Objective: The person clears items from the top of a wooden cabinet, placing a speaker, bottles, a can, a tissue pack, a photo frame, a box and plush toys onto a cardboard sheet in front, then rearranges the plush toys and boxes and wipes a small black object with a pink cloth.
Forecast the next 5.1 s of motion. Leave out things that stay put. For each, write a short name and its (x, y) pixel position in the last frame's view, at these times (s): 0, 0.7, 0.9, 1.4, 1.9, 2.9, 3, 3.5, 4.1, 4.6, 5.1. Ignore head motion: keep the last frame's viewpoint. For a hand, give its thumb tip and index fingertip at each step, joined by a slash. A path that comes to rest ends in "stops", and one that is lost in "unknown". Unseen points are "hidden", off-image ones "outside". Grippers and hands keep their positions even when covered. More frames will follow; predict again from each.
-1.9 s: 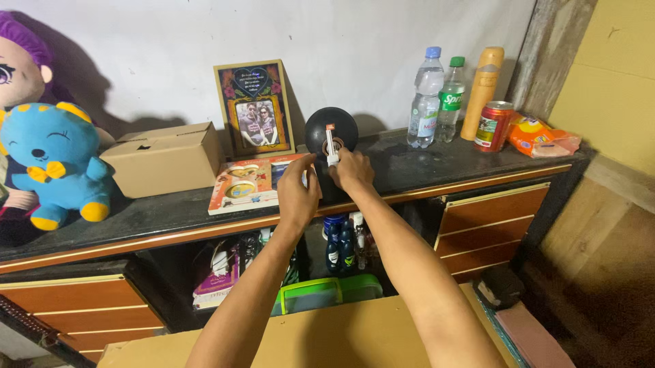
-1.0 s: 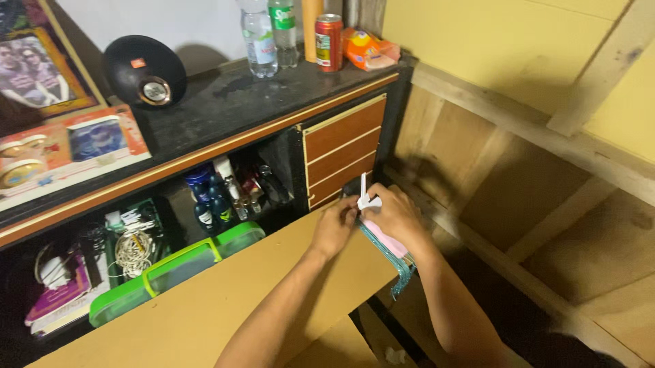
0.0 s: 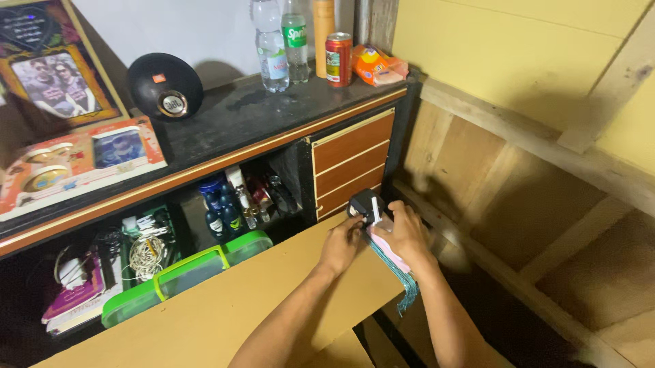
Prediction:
round black JBL speaker: (165, 87) (165, 87) (165, 87) (167, 91) (173, 85) (319, 196) (325, 204) (333, 221) (331, 224) stops
left hand: (357, 230)/(361, 216) (169, 127)/(156, 108) (134, 112)/(112, 89) (116, 121)/(106, 100) (118, 123)/(117, 104) (314, 210)/(293, 189) (322, 217)/(303, 197) (329, 233)/(312, 214) (327, 235)/(312, 218) (330, 238)/(313, 218) (286, 188)/(273, 171)
right hand: (374, 230)/(391, 206) (229, 106)/(239, 94) (189, 72)/(198, 75) (157, 71)/(176, 70) (172, 74)/(186, 67) (324, 186)/(318, 171) (328, 195)/(323, 180) (333, 214)/(327, 201) (330, 219)/(325, 207) (329, 218)/(323, 205) (328, 145)/(327, 144)

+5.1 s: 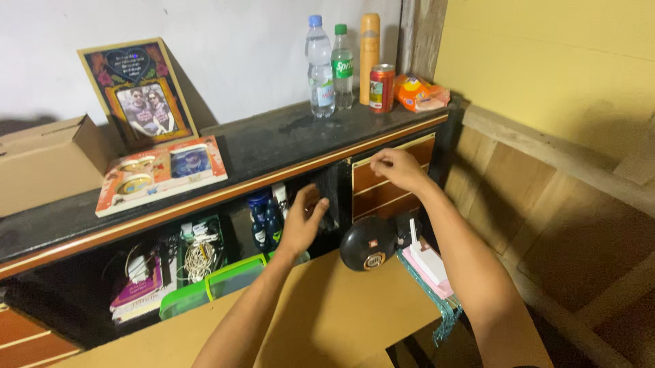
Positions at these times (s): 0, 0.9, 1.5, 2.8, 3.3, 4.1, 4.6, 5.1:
red tin can: (382, 88) (380, 87) (388, 89) (408, 271) stops
left hand: (326, 201)/(315, 185) (333, 153)/(332, 135) (334, 154)/(332, 133) (402, 296)/(398, 261) (401, 298)/(396, 266) (395, 301)/(389, 270) (346, 183)/(342, 172) (303, 141)/(297, 137)
right hand: (369, 162)/(367, 162) (368, 91)/(385, 54) (372, 84)/(392, 66) (414, 293)/(414, 255) (414, 297)/(412, 257) (416, 297)/(411, 254) (377, 160)/(381, 148) (310, 76)/(329, 54)

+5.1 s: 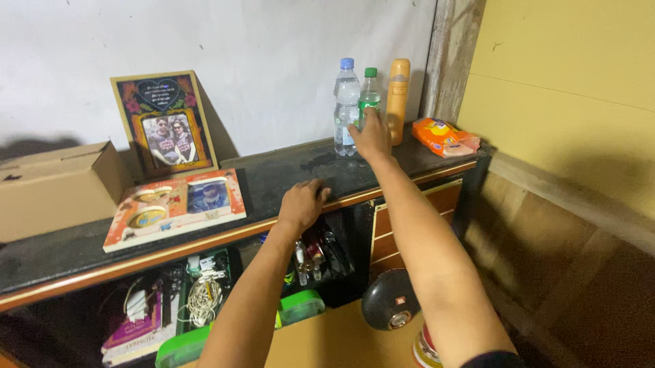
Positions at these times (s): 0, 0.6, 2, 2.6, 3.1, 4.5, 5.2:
clear water bottle with blue cap: (346, 106) (345, 103) (356, 232) outside outside outside outside
left hand: (330, 186)/(323, 180) (325, 188)/(320, 183) (332, 227)/(328, 211) (361, 347)/(341, 331) (369, 356)/(365, 363) (369, 338)/(345, 332) (366, 340)/(335, 313)
right hand: (343, 120)/(364, 99) (329, 128)/(359, 112) (358, 273)/(366, 242) outside/(388, 359) outside (391, 352)/(392, 335) (405, 318)/(395, 281)

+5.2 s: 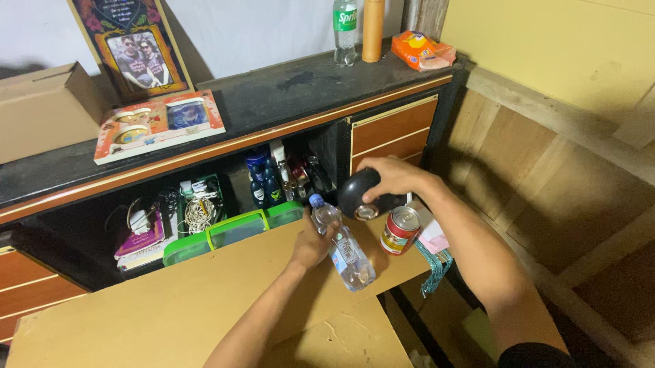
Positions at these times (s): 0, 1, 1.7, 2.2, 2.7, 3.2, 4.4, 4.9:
round black JBL speaker: (364, 194) (366, 177) (308, 211) (228, 247) (191, 277) (188, 277) (236, 253) (236, 253)
clear water bottle with blue cap: (343, 245) (371, 248) (367, 235) stops
left hand: (337, 223)/(312, 208) (369, 226)/(354, 202) (298, 227)/(289, 208) (212, 265)/(211, 249) (185, 299)/(186, 281) (177, 299)/(177, 277) (182, 270)/(179, 255) (287, 132)/(275, 111)
right hand: (368, 201)/(360, 175) (367, 180)/(371, 157) (308, 215)/(307, 188) (233, 241)/(230, 224) (195, 277)/(191, 250) (202, 288)/(199, 252) (258, 241)/(259, 210) (330, 76)/(337, 71)

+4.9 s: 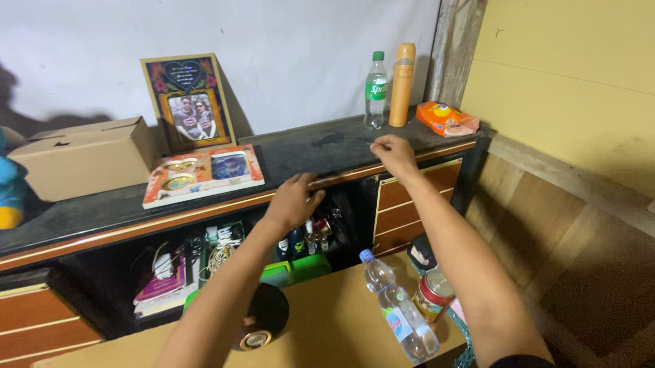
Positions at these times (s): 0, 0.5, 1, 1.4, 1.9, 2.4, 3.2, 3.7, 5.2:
Sprite bottle with green cap: (377, 91) (375, 90) (374, 90) (375, 90) (381, 95) (370, 186) (352, 314) (362, 313) (353, 278)
left hand: (324, 192)/(314, 171) (337, 175)/(327, 156) (333, 178)/(325, 160) (334, 179)/(326, 160) (334, 177)/(327, 158) (332, 206)/(325, 196) (363, 312)/(333, 293) (376, 305)/(340, 292) (359, 246)/(337, 225)
right hand: (367, 142)/(373, 138) (355, 117)/(365, 112) (354, 115)/(385, 96) (354, 115)/(377, 102) (352, 117)/(377, 106) (363, 235)/(369, 221) outside/(372, 326) outside/(392, 344) (420, 216)/(426, 209)

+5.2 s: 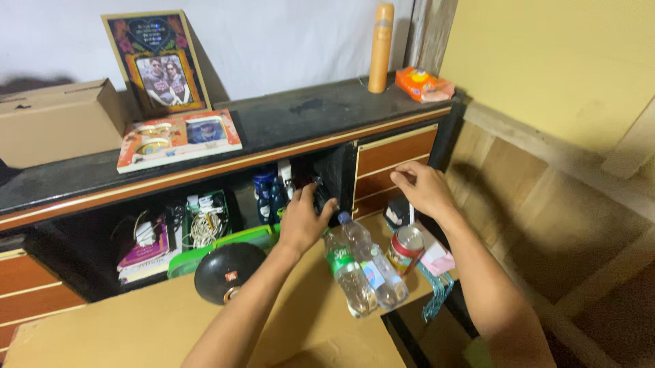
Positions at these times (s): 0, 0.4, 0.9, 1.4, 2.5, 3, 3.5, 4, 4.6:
tall orange spray can: (381, 48) (381, 48) (381, 48) (378, 41) (379, 31) (359, 65) (322, 256) (319, 273) (319, 275)
left hand: (335, 202)/(314, 184) (353, 127)/(348, 107) (355, 127)/(350, 111) (354, 132)/(348, 114) (356, 128)/(350, 108) (312, 103)/(313, 100) (317, 241)/(308, 214) (317, 263)/(306, 239) (320, 266)/(309, 242)
right hand: (392, 174)/(399, 168) (368, 101)/(381, 95) (358, 85)/(371, 66) (345, 84)/(355, 63) (353, 65)/(353, 50) (337, 113)/(335, 103) (335, 307)/(327, 300) (330, 330)/(324, 322) (336, 334)/(329, 322)

